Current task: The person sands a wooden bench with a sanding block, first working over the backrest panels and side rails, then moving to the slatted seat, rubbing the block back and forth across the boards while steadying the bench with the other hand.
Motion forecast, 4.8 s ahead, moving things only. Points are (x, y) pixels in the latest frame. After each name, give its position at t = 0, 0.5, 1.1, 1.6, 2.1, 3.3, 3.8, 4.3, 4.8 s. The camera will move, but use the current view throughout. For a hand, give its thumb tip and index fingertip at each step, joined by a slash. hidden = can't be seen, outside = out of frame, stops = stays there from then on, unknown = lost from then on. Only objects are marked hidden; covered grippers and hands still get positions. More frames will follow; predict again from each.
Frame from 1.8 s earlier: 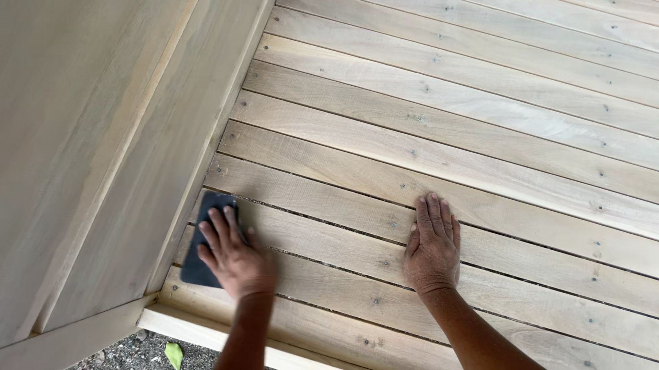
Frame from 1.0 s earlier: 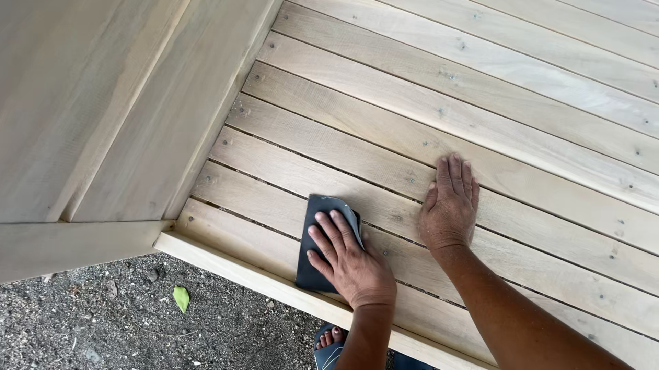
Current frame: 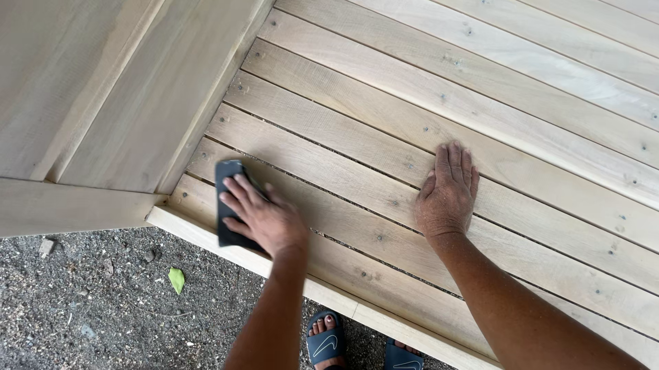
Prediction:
dark gray sanding pad: (239, 205) (228, 203) (234, 195) (210, 182) (312, 186) (348, 155) (495, 225) (527, 239) (504, 267)
left hand: (263, 180)/(230, 167) (256, 175)/(224, 166) (264, 171)/(236, 160) (245, 159)/(218, 149) (351, 189)/(338, 155) (394, 172)/(389, 134) (505, 248)/(527, 216) (537, 271)/(555, 237) (507, 282)/(527, 243)
right hand: (433, 170)/(445, 143) (433, 172)/(444, 145) (432, 174)/(443, 146) (433, 175)/(443, 149) (434, 179)/(443, 150) (584, 262)/(597, 237) (579, 273)/(605, 252) (562, 268)/(592, 251) (572, 270)/(600, 250)

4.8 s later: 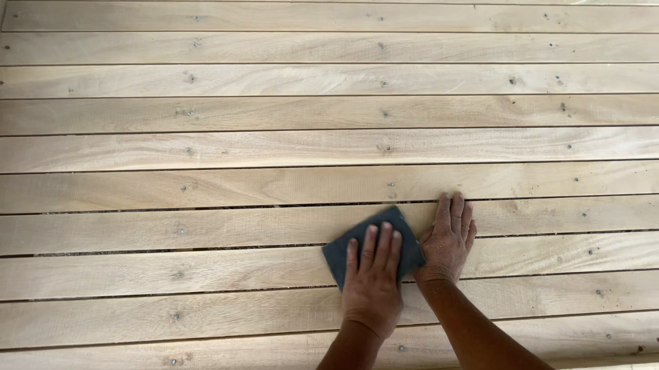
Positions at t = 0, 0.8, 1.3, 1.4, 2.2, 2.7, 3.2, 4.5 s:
dark gray sanding pad: (374, 250) (237, 248) (338, 273) (272, 263) (277, 299) (319, 293) (269, 286) (322, 327)
left hand: (382, 262)/(383, 219) (275, 262)/(270, 225) (353, 291)/(361, 255) (303, 282)/(304, 245) (291, 339)/(316, 304) (325, 331)/(349, 298) (291, 316)/(308, 278) outside/(352, 357)
right hand: (436, 220)/(449, 193) (444, 211)/(454, 184) (445, 213)/(452, 185) (447, 218)/(452, 188) stops

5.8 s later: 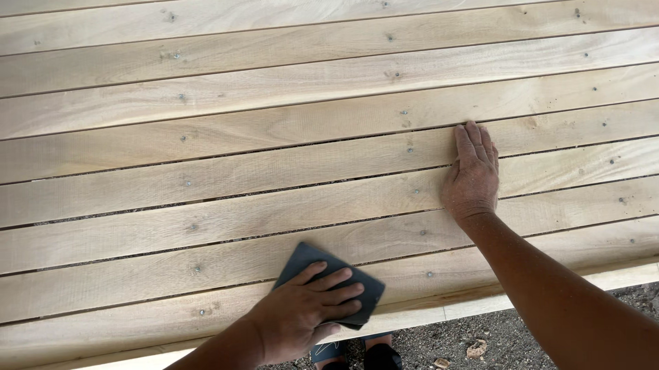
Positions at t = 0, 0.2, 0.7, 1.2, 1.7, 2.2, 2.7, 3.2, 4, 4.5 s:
dark gray sanding pad: (328, 287) (341, 285) (331, 284) (409, 271) (415, 263) (261, 287) (178, 300) (254, 284) (86, 317) (295, 276)
left hand: (351, 331)/(366, 309) (361, 329)/(374, 304) (355, 327)/(367, 304) (431, 312)/(436, 292) (444, 305)/(447, 282) (287, 325)/(301, 300) (203, 333)/(225, 307) (270, 327)/(288, 302) (114, 343)/(140, 310) (308, 320)/(324, 291)
right hand: (461, 156)/(462, 126) (463, 155)/(463, 126) (463, 153)/(464, 124) (461, 151)/(463, 124) (467, 150)/(471, 119) (421, 188)/(432, 158) (370, 202)/(374, 169) (375, 204)/(376, 171) (377, 203)/(379, 171) (356, 204)/(348, 181)

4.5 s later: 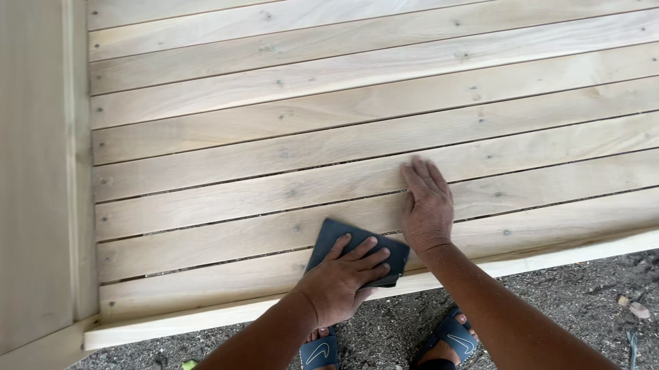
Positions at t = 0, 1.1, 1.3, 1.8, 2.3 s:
dark gray sanding pad: (356, 256) (493, 245) (494, 244) (458, 249) (496, 222)
left hand: (373, 295)/(385, 270) (530, 284)/(529, 244) (530, 282)/(528, 241) (489, 285)/(499, 246) (521, 261)/(535, 236)
right hand: (412, 187)/(404, 165) (573, 176)/(563, 150) (571, 176)/(560, 150) (573, 178)/(563, 153) (613, 167)/(621, 144)

